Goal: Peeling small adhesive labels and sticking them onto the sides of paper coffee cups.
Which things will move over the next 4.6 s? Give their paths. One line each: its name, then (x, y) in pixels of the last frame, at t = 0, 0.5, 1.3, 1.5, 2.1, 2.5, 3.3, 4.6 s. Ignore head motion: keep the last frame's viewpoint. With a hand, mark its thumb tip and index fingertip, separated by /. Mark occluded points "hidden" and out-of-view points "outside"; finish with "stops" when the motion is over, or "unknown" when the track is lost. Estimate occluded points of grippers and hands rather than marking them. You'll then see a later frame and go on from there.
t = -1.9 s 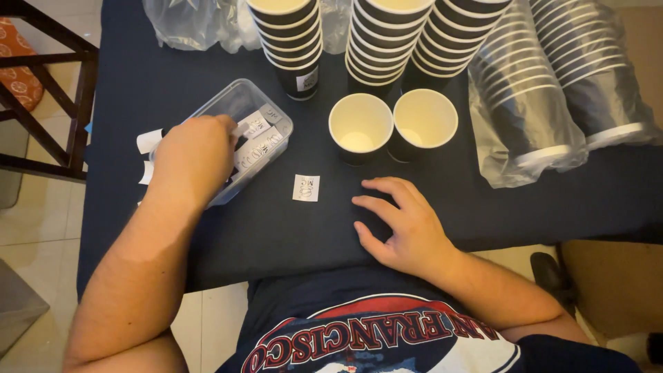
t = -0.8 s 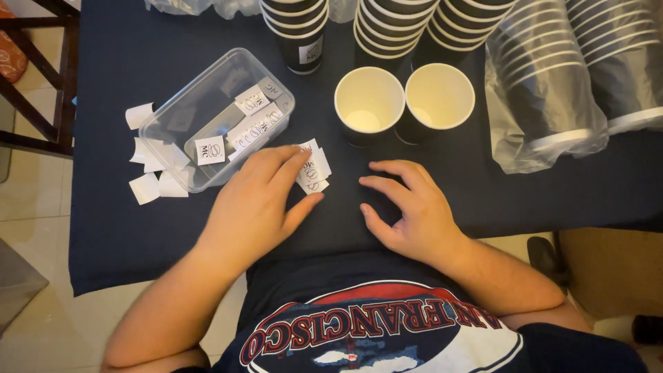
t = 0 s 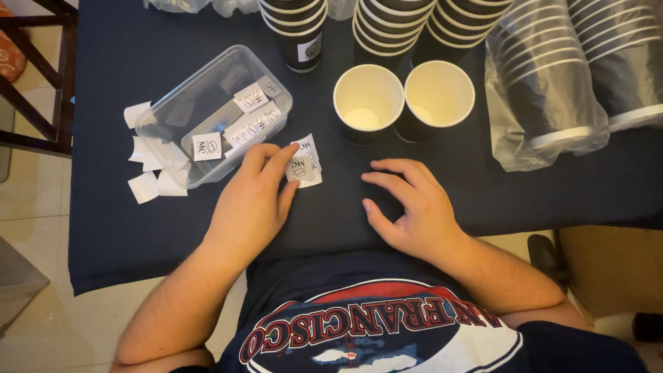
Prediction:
white MC logo label: (301, 167) (302, 165) (365, 211) (358, 208) (364, 216) (361, 218) stops
left hand: (290, 184)/(292, 152) (283, 174)/(290, 160) (353, 210)/(349, 201) (356, 208)/(353, 211) (351, 200)/(355, 203) stops
right hand: (368, 198)/(364, 177) (368, 198)/(364, 178) (358, 231)/(355, 191) (367, 211)/(355, 202) (361, 225)/(356, 202) (359, 229)/(355, 204) (358, 232)/(355, 207) (358, 234)/(354, 209)

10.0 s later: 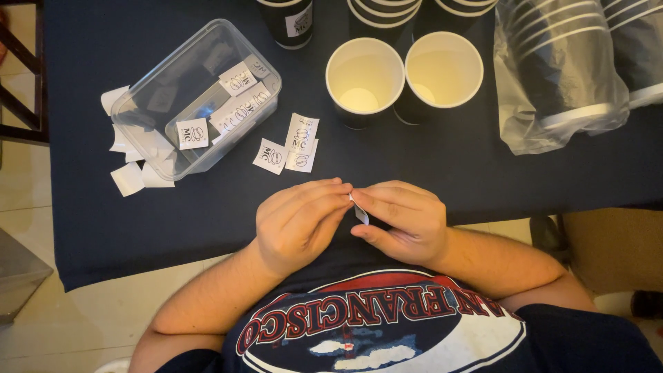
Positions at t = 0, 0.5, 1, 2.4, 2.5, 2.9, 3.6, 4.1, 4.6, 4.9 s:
white MC logo label: (360, 212) (359, 213) (360, 213) (359, 213) (360, 213) (354, 219) (354, 226) (328, 198) (346, 193) (349, 183)
white label backing paper: hidden hidden hidden hidden hidden hidden hidden (369, 170) (162, 238) (177, 191)
left hand: (352, 191)/(352, 193) (348, 193)/(352, 197) (347, 195)/(351, 199) (351, 192)/(352, 196) (351, 193)/(351, 197) (349, 199)/(340, 207) (350, 211)/(343, 212) (310, 191)/(305, 197) (329, 201)/(327, 192) (336, 195)/(326, 190)
right hand: (355, 226)/(353, 199) (354, 226)/(352, 198) (353, 226)/(353, 198) (354, 228)/(352, 200) (354, 227)/(352, 199) (354, 240)/(348, 209) (361, 214)/(361, 211) (387, 176)/(395, 172) (195, 235)/(204, 254) (182, 234)/(194, 237)

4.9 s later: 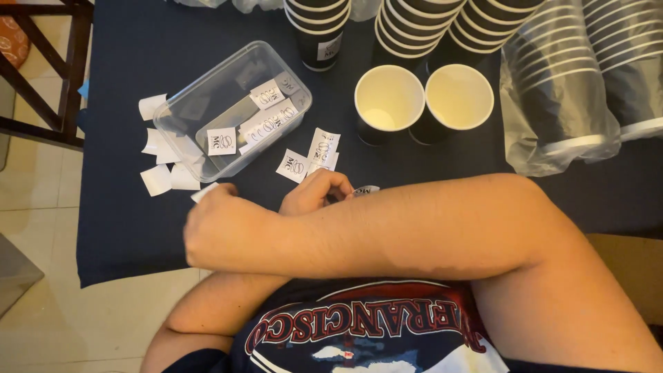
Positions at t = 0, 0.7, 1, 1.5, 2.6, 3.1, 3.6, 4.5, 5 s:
black paper cup: (388, 105) (388, 105) (388, 105) (388, 105) (359, 135) (375, 131) (397, 142) (363, 147) (365, 135)
white MC logo label: (366, 192) (366, 198) (384, 172) (414, 149) (477, 137) (441, 149) (429, 167) (441, 181) (436, 159)
left hand: (353, 203)/(344, 198) (347, 198)/(343, 201) (366, 187)/(364, 178) (391, 151)/(379, 142) (334, 132)/(378, 105) (346, 124)/(374, 84) (356, 123)/(394, 110) (369, 192)/(401, 131) (363, 161)/(393, 115)
right hand: (204, 233)/(214, 237) (418, 342)/(433, 337) (414, 243)/(412, 218) (426, 149)/(413, 128) (503, 149)/(517, 133) (447, 165)/(485, 137) (461, 173)/(482, 151) (445, 197)/(491, 150) (455, 167)/(479, 143)

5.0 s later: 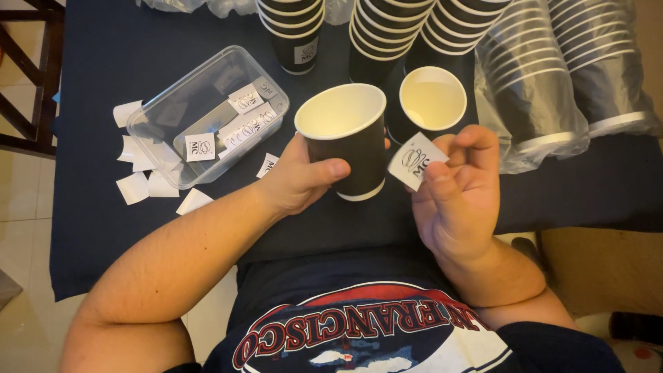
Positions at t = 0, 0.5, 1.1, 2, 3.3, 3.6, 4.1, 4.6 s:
black paper cup: (347, 140) (348, 126) (352, 130) (343, 124) (348, 132) (348, 132) (347, 134) (362, 153)
white MC logo label: (416, 162) (394, 156) (389, 157) (379, 163) (370, 161) (367, 160) (367, 161) (375, 179)
left hand: (345, 166)/(374, 119) (320, 119)/(356, 89) (362, 171)/(343, 90) (366, 164)/(313, 83) (320, 129)/(326, 82) (324, 136)/(326, 84) (324, 143)/(330, 87) (336, 147)/(355, 104)
right hand: (435, 170)/(458, 146) (408, 168)/(429, 159) (402, 168)/(427, 127) (395, 167)/(395, 156) (379, 159)/(386, 162) (378, 157)/(384, 160) (366, 162)/(387, 161) (373, 162)/(409, 174)

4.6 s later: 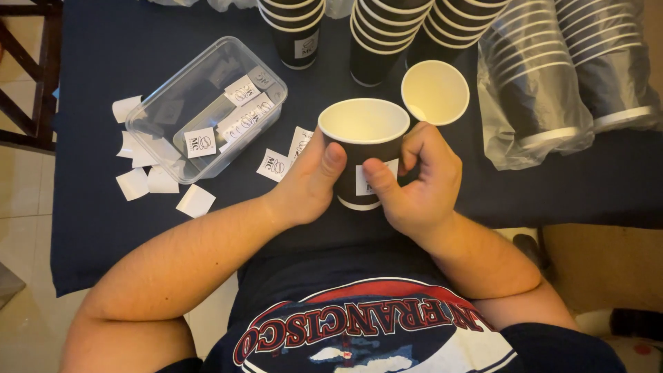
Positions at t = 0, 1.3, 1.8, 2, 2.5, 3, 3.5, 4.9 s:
black paper cup: (363, 151) (321, 74) hidden hidden hidden hidden hidden hidden
black paper cup: (433, 96) (433, 96) (433, 96) (433, 96) (430, 103) (389, 135) stops
white MC logo label: (375, 177) (361, 123) hidden hidden hidden hidden hidden hidden
white MC logo label: (273, 165) (273, 165) (273, 165) (273, 165) (273, 165) (274, 162) (341, 199) (360, 214)
left hand: (336, 145)/(355, 101) (327, 143)/(275, 16) unknown
right hand: (373, 160)/(410, 172) (381, 185)/(408, 193) (381, 178)/(404, 194) (403, 172)/(421, 187) (402, 138)/(460, 68) (379, 168)/(413, 105) (381, 217)/(402, 185) (358, 214)/(353, 211)

